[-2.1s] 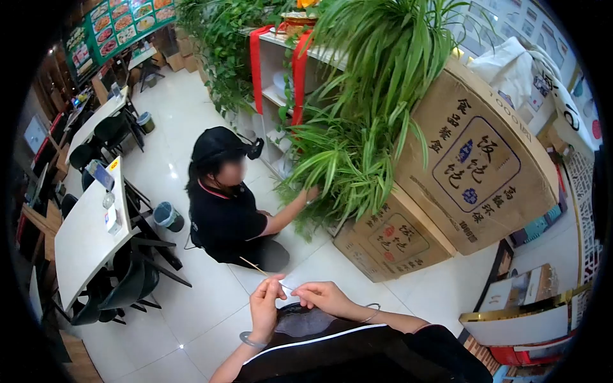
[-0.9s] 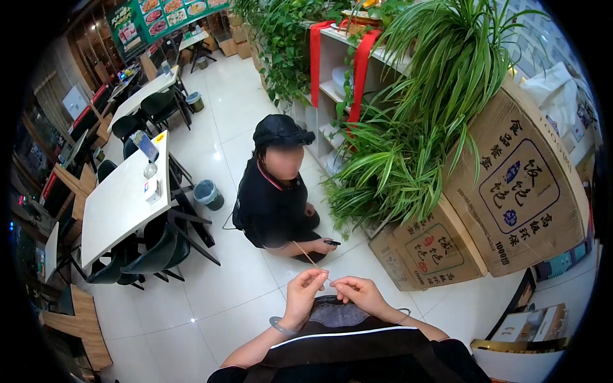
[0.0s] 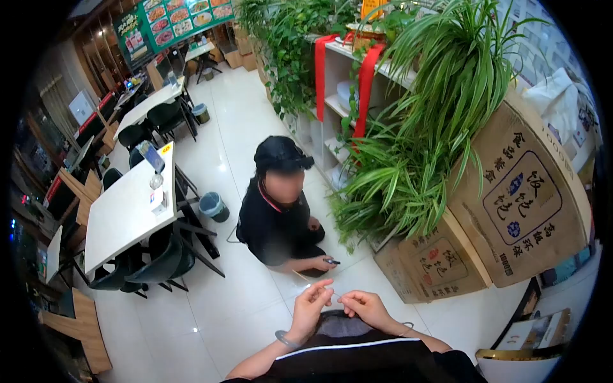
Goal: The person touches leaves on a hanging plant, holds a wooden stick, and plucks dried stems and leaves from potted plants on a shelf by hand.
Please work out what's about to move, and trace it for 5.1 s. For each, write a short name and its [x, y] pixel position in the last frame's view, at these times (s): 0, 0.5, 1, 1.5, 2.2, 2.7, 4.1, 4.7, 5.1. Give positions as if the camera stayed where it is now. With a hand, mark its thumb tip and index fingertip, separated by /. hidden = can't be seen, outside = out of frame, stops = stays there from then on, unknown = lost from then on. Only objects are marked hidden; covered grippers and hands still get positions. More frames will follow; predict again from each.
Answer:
thin wooden stick: [312, 283] [314, 279] [334, 299] [349, 302] [358, 294] [365, 287] [264, 252] [261, 256] [260, 259]
left hand: [332, 291]/[333, 283] [330, 288]/[336, 284] [331, 284]/[344, 285] [358, 281]/[379, 285] [383, 283]/[401, 290] [360, 266]/[381, 271] [263, 232]/[279, 238] [259, 234]/[277, 241] [261, 243]/[281, 246]
right hand: [344, 301]/[338, 302] [345, 298]/[339, 300] [347, 304]/[342, 304] [380, 309]/[374, 309] [416, 309]/[407, 309] [456, 226]/[448, 222] [437, 158]/[436, 160] [437, 169]/[446, 166] [322, 263]/[317, 257]

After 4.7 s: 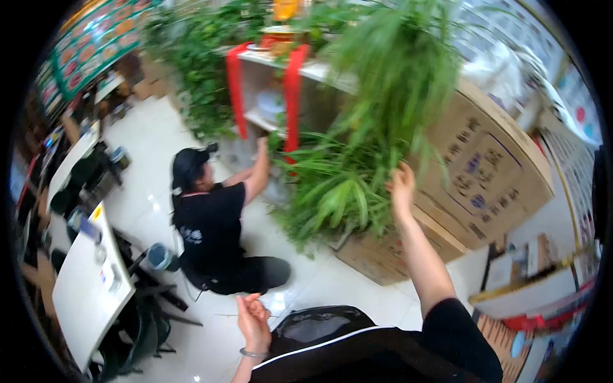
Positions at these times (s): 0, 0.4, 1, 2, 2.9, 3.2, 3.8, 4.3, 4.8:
thin wooden stick: [250, 319] [249, 322] hidden [280, 295] [280, 301] [291, 301] [296, 287] [297, 280] [303, 285]
left hand: [237, 297]/[257, 297] [243, 306]/[264, 300] [286, 319]/[290, 304] [273, 300]/[273, 294] [270, 309]/[274, 307] [277, 308]/[280, 308] [270, 308]/[280, 305] [276, 301]/[278, 296] [282, 300]/[280, 293]
right hand: [396, 171]/[403, 164] [314, 302]/[305, 298] [321, 313]/[318, 314] [327, 297]/[323, 300] [327, 290]/[321, 290] [332, 293]/[326, 289] [335, 278]/[327, 275] [338, 266]/[328, 263] [335, 269]/[326, 268]

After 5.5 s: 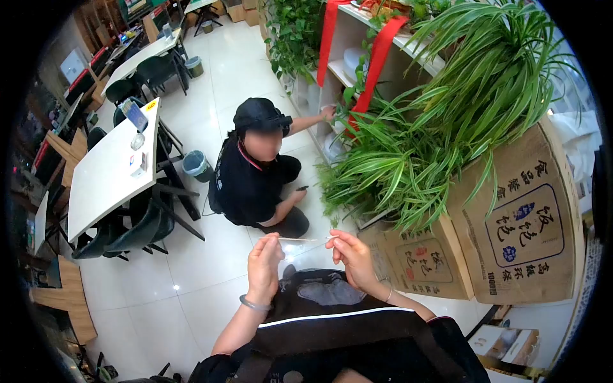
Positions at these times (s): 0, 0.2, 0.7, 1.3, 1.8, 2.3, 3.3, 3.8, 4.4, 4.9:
thin wooden stick: [305, 240] [304, 239] [310, 239] [317, 240] stops
left hand: [273, 238]/[277, 236] [272, 238]/[276, 236] [277, 241]/[282, 237] [284, 240]/[291, 237] [284, 242]/[291, 237] [295, 247]/[298, 240] [292, 245]/[296, 241] [289, 245]/[294, 242] [292, 245]/[296, 242] [295, 245]/[299, 239]
right hand: [338, 242]/[331, 232] [335, 242]/[330, 233] [326, 246]/[320, 239] [325, 244]/[321, 238] [327, 241]/[323, 238] [331, 238]/[326, 238] stops

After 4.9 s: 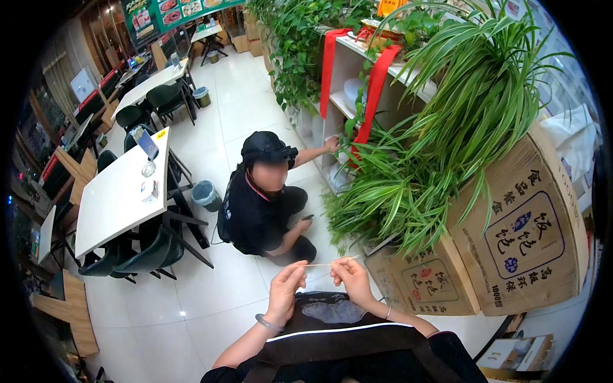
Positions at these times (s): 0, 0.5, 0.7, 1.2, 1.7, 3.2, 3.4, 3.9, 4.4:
thin wooden stick: [327, 264] [327, 263] [326, 263] [328, 260] [329, 272] hidden outside [328, 365] [308, 313]
left hand: [301, 269]/[305, 264] [302, 272]/[303, 264] [301, 271]/[303, 264] [300, 268]/[304, 261] [314, 276]/[317, 271] outside outside [322, 368]/[329, 371] [291, 305]/[300, 309]
right hand: [334, 265]/[333, 265] [336, 265]/[334, 264] [336, 264]/[333, 264] [336, 262]/[333, 263] [338, 274]/[335, 275] outside outside [345, 379]/[341, 373] [319, 318]/[314, 313]

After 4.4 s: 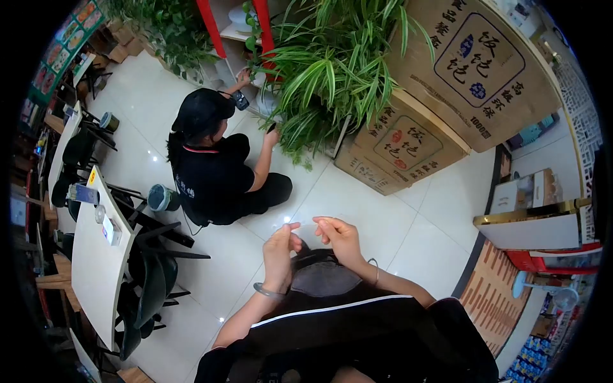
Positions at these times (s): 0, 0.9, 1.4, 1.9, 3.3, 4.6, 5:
thin wooden stick: [308, 225] [252, 219] hidden hidden hidden hidden hidden
left hand: [286, 226]/[299, 227] [231, 208]/[242, 211] [233, 204]/[242, 204] [229, 209]/[237, 209] [349, 128]/[350, 126] [354, 107]/[352, 108] [354, 117]/[350, 118]
right hand: [323, 223]/[315, 221] [344, 103]/[342, 101] [351, 96]/[348, 97] [354, 101]/[349, 103] [355, 112]/[350, 111] stops

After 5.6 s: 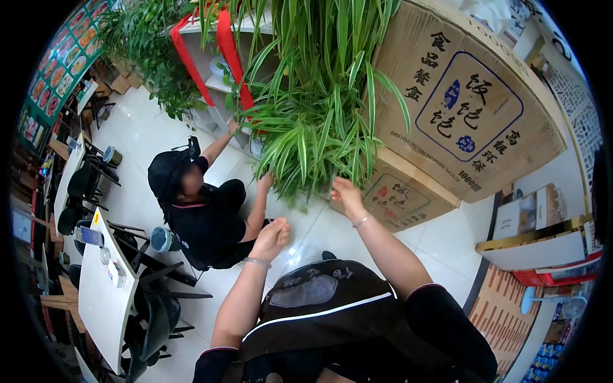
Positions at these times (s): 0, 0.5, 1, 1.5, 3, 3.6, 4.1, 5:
thin wooden stick: hidden [237, 257] [231, 270] hidden hidden hidden hidden hidden
dried leaf strand: hidden hidden hidden hidden [340, 167] [293, 246] [293, 247] hidden
left hand: [284, 222]/[288, 221] [245, 246]/[248, 241] [235, 259]/[238, 254] [228, 271]/[229, 265] [234, 256]/[239, 251] [266, 224]/[291, 229] [275, 231]/[286, 235] [221, 240]/[227, 238]
right hand: [334, 183]/[333, 180] [333, 221]/[329, 218] [331, 151]/[328, 146] [332, 145]/[334, 142] [348, 157]/[343, 156] [296, 225]/[293, 229] [280, 222]/[277, 225] [273, 270]/[268, 263]

